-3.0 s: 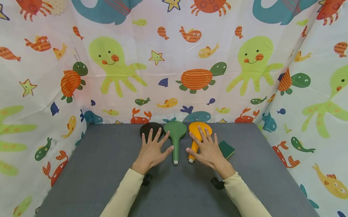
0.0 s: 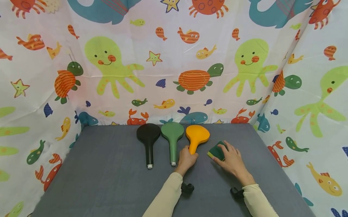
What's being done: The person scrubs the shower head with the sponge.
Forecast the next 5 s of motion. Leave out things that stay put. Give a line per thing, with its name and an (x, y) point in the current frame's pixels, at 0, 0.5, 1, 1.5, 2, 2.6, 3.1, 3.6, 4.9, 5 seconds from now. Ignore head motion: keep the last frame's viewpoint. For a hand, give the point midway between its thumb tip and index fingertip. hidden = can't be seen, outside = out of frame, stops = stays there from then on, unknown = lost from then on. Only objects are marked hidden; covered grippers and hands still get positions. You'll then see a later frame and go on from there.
orange shower head: (196, 139) (198, 138) (199, 134) (198, 132) (194, 130) (182, 126) (174, 123) (172, 123) (170, 127) (171, 126)
green and yellow sponge: (217, 152) (217, 152) (217, 153) (217, 152) (218, 150) (216, 139) (202, 135) (197, 131) (191, 129) (192, 130)
left hand: (195, 150) (196, 149) (196, 146) (194, 144) (189, 144) (176, 141) (168, 140) (166, 141) (164, 144) (165, 145)
right hand: (216, 151) (217, 151) (216, 151) (216, 150) (216, 146) (211, 139) (199, 136) (194, 135) (186, 133) (186, 134)

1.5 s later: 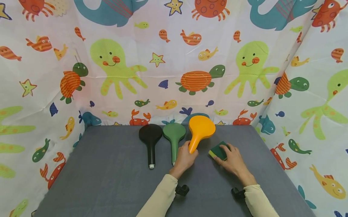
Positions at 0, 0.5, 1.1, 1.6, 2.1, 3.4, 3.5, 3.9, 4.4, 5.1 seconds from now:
orange shower head: (200, 132) (195, 130) (184, 126) (176, 124) (174, 124) (172, 127) (172, 127) (174, 127) (176, 128) (177, 127)
green and yellow sponge: (218, 151) (218, 148) (214, 139) (201, 136) (196, 133) (190, 130) (190, 130) (190, 132) (197, 127) (194, 133)
left hand: (195, 145) (190, 144) (178, 141) (170, 140) (168, 141) (166, 144) stops
right hand: (218, 151) (218, 147) (212, 140) (201, 137) (196, 135) (188, 134) (188, 134) (188, 135) (194, 131) (192, 138)

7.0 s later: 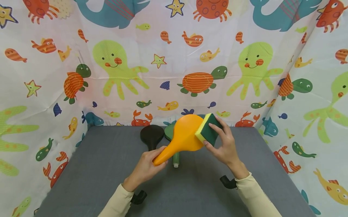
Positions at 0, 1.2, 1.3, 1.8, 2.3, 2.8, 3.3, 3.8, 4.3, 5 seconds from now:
orange shower head: (182, 138) (183, 142) (184, 142) (183, 143) (186, 146) (185, 147) (186, 146) (186, 147) (181, 143) (179, 132)
green and yellow sponge: (208, 130) (207, 131) (207, 131) (199, 135) (205, 129) (197, 133) (198, 129) (195, 128) (190, 135) (195, 134)
right hand: (207, 133) (206, 134) (205, 134) (199, 139) (204, 132) (195, 137) (197, 133) (194, 133) (188, 139) (194, 139)

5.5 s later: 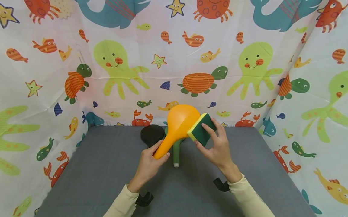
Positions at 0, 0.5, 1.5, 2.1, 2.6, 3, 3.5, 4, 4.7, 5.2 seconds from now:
green and yellow sponge: (202, 130) (199, 131) (193, 132) (197, 129) (192, 132) (191, 133) (196, 133) (197, 132) (203, 131) (200, 135)
right hand: (200, 133) (197, 134) (191, 136) (194, 133) (189, 135) (189, 137) (194, 136) (195, 136) (202, 135) (200, 140)

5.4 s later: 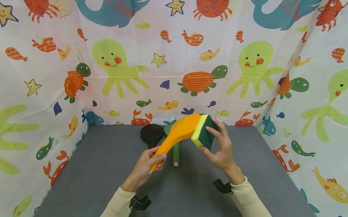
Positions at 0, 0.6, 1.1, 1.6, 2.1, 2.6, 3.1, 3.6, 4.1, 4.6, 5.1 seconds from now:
orange shower head: (179, 133) (181, 135) (178, 133) (181, 136) (182, 138) (180, 134) (179, 130) (180, 132) (179, 130) (180, 128) (181, 126)
green and yellow sponge: (204, 133) (211, 129) (206, 133) (209, 128) (204, 128) (192, 134) (199, 130) (200, 129) (195, 132) (188, 140) (183, 149)
left hand: (168, 152) (168, 155) (168, 152) (169, 152) (172, 153) (174, 150) (172, 145) (174, 149) (175, 148) (175, 146) (174, 144)
right hand: (205, 136) (214, 130) (207, 136) (209, 131) (203, 131) (191, 138) (197, 135) (199, 133) (193, 136) (187, 145) (183, 154)

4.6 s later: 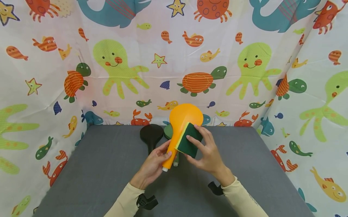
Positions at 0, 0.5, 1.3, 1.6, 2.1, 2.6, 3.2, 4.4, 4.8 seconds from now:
green and yellow sponge: (189, 140) (183, 149) (183, 151) (185, 144) (187, 141) (183, 151) stops
right hand: (188, 145) (183, 154) (181, 157) (183, 150) (185, 147) (181, 157) stops

